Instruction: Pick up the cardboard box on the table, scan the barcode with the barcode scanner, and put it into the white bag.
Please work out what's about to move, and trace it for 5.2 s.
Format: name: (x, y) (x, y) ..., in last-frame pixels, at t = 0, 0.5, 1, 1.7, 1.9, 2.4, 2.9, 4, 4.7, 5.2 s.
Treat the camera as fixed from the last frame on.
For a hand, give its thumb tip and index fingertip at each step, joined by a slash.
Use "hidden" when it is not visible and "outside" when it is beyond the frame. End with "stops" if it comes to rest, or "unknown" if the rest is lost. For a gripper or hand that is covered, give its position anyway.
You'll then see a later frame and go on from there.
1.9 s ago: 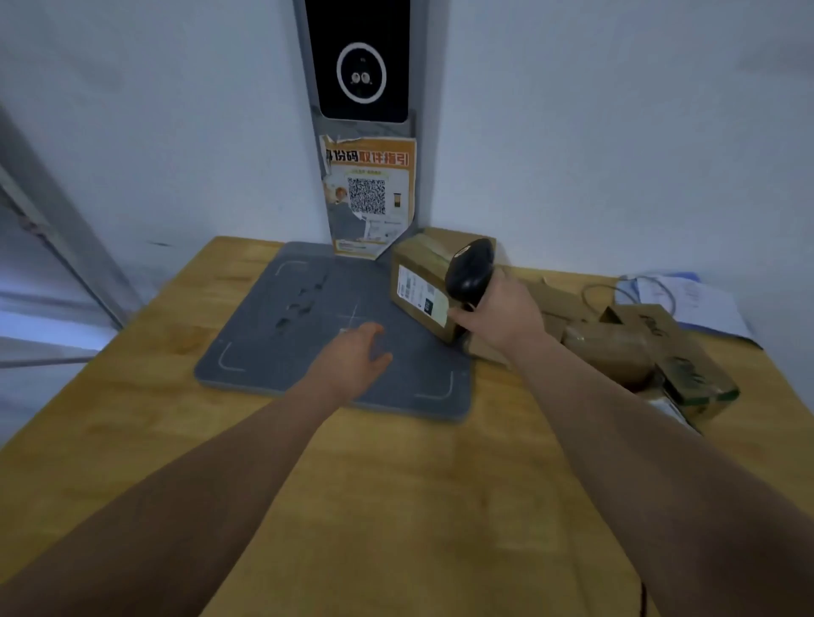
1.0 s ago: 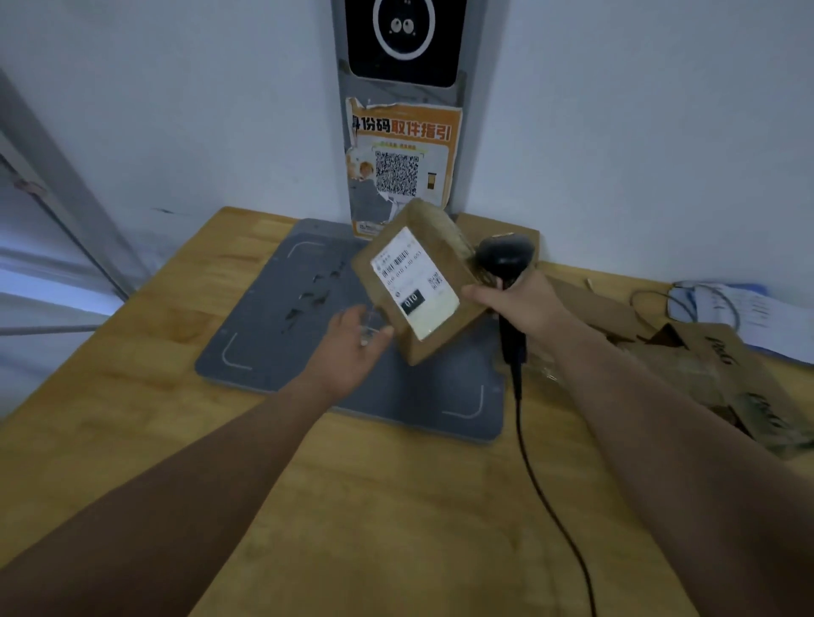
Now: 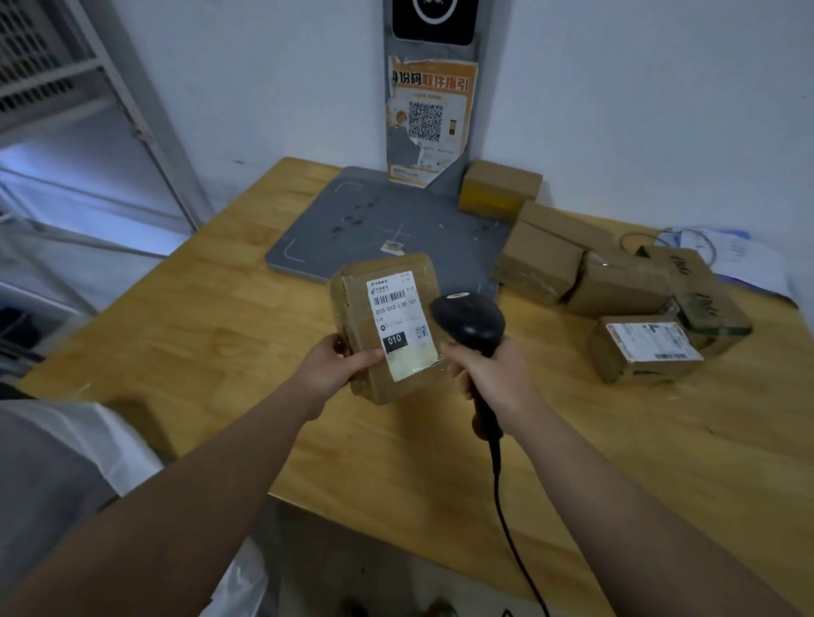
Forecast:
black corded barcode scanner: (474, 343) (438, 370) (443, 368) (384, 397) (322, 427) (123, 564) (86, 598) (265, 449) (643, 343) (750, 363)
flat cardboard box with 010 label: (390, 326) (371, 335) (369, 337) (308, 358) (227, 405) outside outside hidden hidden hidden
left hand: (381, 349)/(359, 336) (362, 358)/(339, 345) (359, 359)/(336, 346) (303, 386)/(267, 374) (212, 443)/(174, 419) outside outside (178, 457)/(179, 434) (512, 333)/(498, 313) (654, 362)/(630, 310)
right hand: (442, 346)/(451, 365) (407, 366)/(412, 388) (419, 377)/(424, 396) (356, 404)/(366, 424) (292, 439)/(303, 461) (96, 601)/(104, 585) outside (266, 475)/(267, 489) (626, 362)/(640, 366) (723, 370)/(730, 375)

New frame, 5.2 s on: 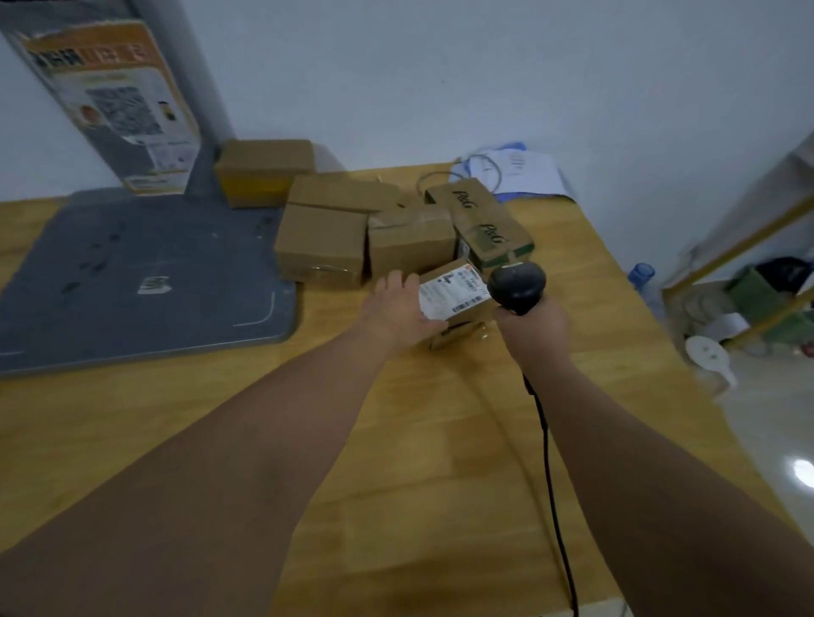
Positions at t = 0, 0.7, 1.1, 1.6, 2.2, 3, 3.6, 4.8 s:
black corded barcode scanner: (518, 295) (491, 339) (395, 365) (369, 393) (332, 434) (337, 394) (249, 460) outside
small cardboard box with large white label: (454, 300) (389, 320) (328, 326) (312, 366) (249, 383) (240, 380) (166, 433) outside
left hand: (447, 323)/(414, 273) (396, 372)/(331, 319) (352, 408)/(272, 348) (256, 400)/(265, 377) (223, 410)/(203, 396) (229, 401)/(184, 381) (142, 462)/(111, 451) outside
right hand: (500, 310)/(506, 313) (458, 336)/(469, 330) (330, 367)/(345, 333) (317, 396)/(314, 379) (300, 446)/(315, 476) (306, 417)/(312, 424) (207, 487)/(234, 509) outside

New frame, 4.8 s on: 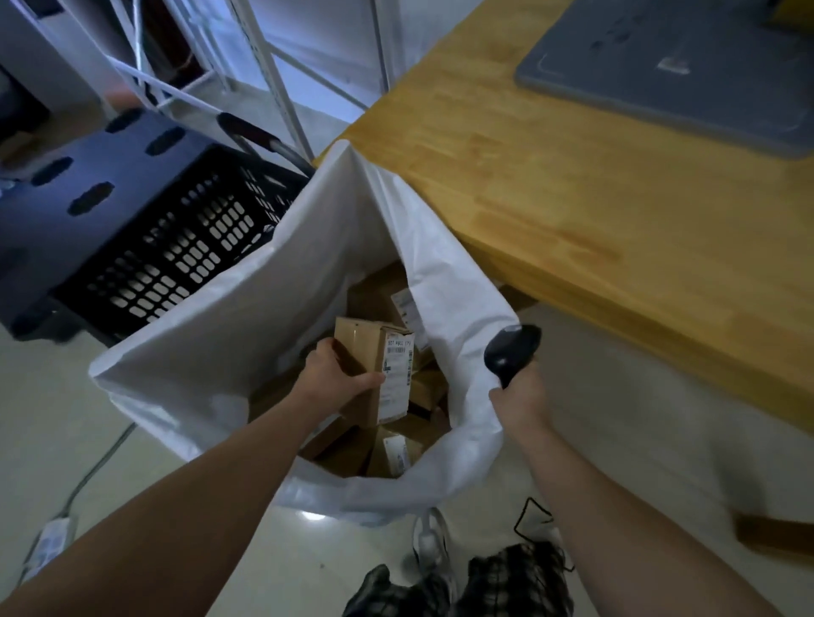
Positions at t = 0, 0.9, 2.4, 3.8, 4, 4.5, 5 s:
black corded barcode scanner: (513, 356) (582, 356) outside outside outside outside outside
small cardboard box with large white label: (375, 370) (461, 386) hidden hidden hidden hidden hidden
left hand: (382, 376)/(337, 340) (458, 333)/(437, 325) outside outside outside outside outside
right hand: (493, 385)/(519, 360) (559, 392)/(584, 363) outside outside outside outside outside

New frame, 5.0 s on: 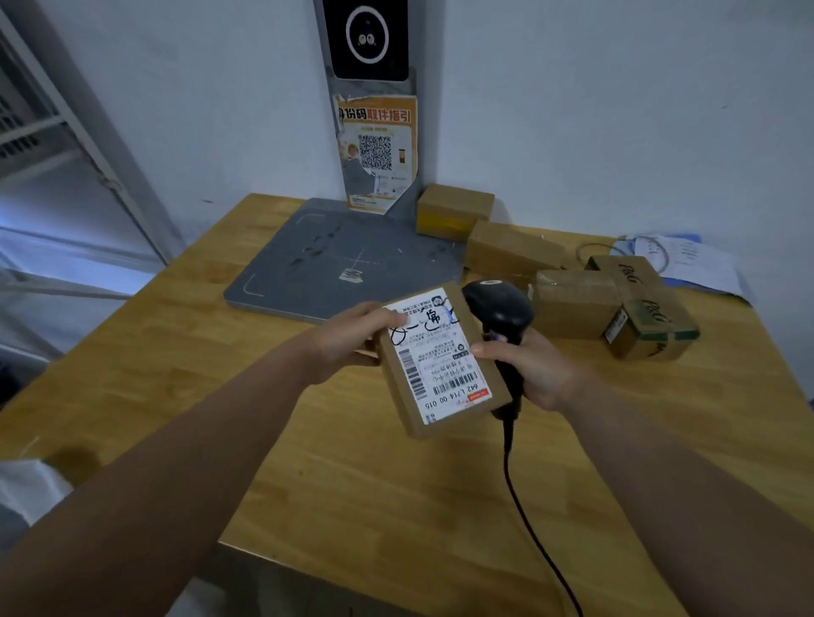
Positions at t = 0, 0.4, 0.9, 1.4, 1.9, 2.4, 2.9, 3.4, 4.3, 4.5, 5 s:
black corded barcode scanner: (504, 333) (502, 362) (529, 349) (542, 358) (536, 389) (536, 409) (535, 396) (544, 388) (485, 403) (406, 417) (135, 595)
cardboard box with scribbled red-logo label: (441, 359) (427, 303) (465, 329) (476, 370) (445, 379) (437, 373) (435, 370) (435, 369) (391, 364) (305, 396) outside
left hand: (406, 315)/(396, 313) (420, 329)/(395, 334) (419, 322)/(396, 323) (445, 382)/(433, 369) (442, 394)/(402, 344) (434, 389)/(393, 342) (432, 387)/(392, 340) (432, 387)/(391, 339) (399, 383)/(346, 364) (311, 421)/(266, 414) outside
right hand: (466, 352)/(463, 337) (480, 328)/(477, 327) (493, 327)/(493, 320) (504, 347)/(499, 343) (512, 386)/(517, 400) (511, 398)/(518, 430) (512, 388)/(516, 408) (522, 379)/(526, 398) (461, 409)/(468, 411) (372, 438)/(382, 414) outside/(146, 586)

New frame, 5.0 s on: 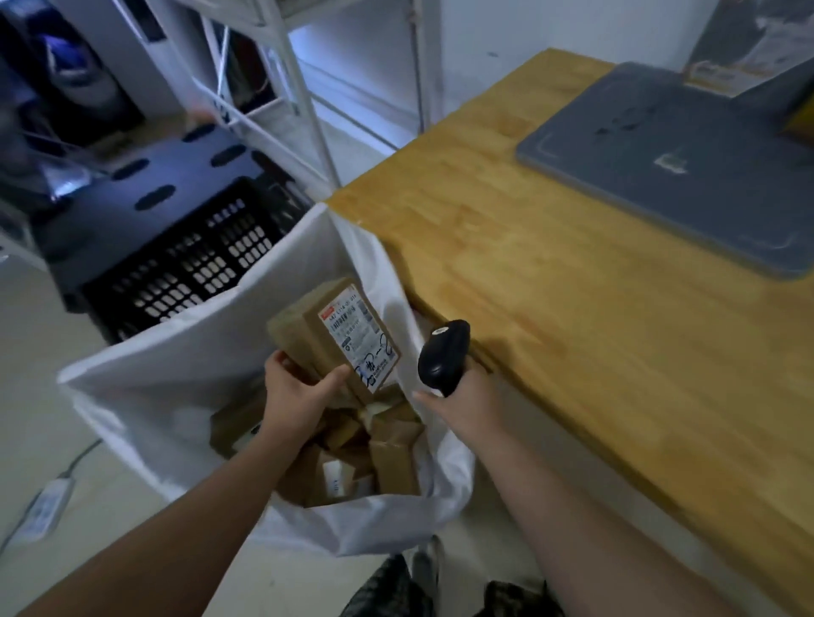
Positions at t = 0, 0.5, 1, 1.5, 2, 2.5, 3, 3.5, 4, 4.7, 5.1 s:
black corded barcode scanner: (444, 361) (488, 340) (476, 358) (543, 329) outside outside outside outside outside outside outside
cardboard box with scribbled red-logo label: (336, 341) (346, 375) (367, 426) hidden hidden hidden hidden hidden hidden hidden hidden
left hand: (349, 367)/(293, 346) (345, 398)/(316, 344) (335, 416)/(342, 403) (425, 328)/(420, 319) (749, 299)/(738, 280) outside outside outside outside outside outside
right hand: (407, 395)/(443, 361) (468, 374)/(472, 373) (459, 382)/(465, 362) (515, 339)/(547, 325) outside outside outside outside outside outside outside

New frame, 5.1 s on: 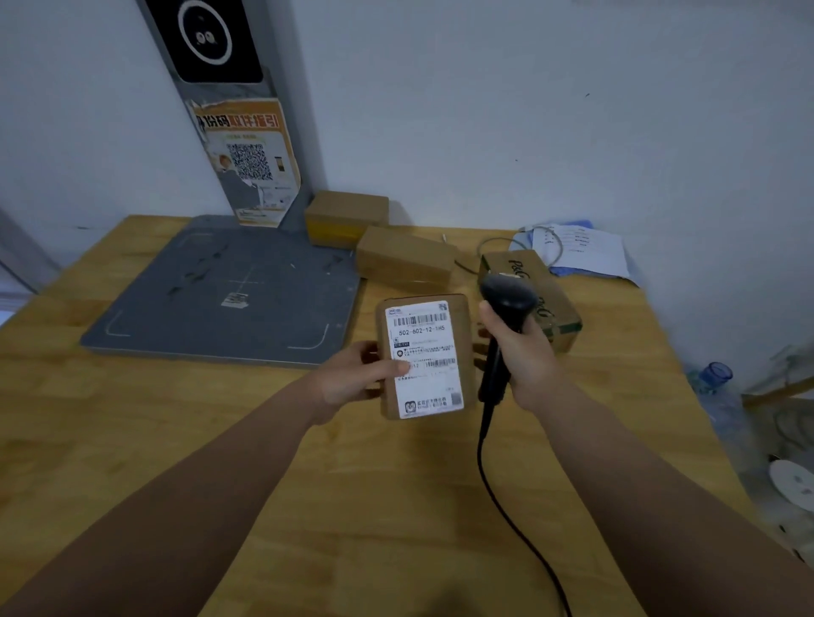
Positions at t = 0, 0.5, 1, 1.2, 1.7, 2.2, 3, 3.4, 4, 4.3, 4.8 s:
black corded barcode scanner: (505, 326) (453, 364) (450, 370) (440, 376) (256, 456) outside outside (7, 604) outside (40, 611) (376, 474)
clear-taped cardboard box with white label: (426, 356) (371, 353) (367, 353) (359, 361) (144, 453) outside outside outside outside outside hidden
left hand: (411, 366)/(401, 348) (378, 364)/(357, 342) (374, 365)/(353, 346) (363, 372)/(341, 352) (158, 453)/(122, 438) outside outside outside outside outside (172, 502)/(182, 458)
right hand: (477, 304)/(483, 306) (430, 366)/(440, 393) (425, 371)/(434, 392) (415, 378)/(422, 396) (221, 477)/(235, 484) outside outside outside outside outside (357, 506)/(374, 497)

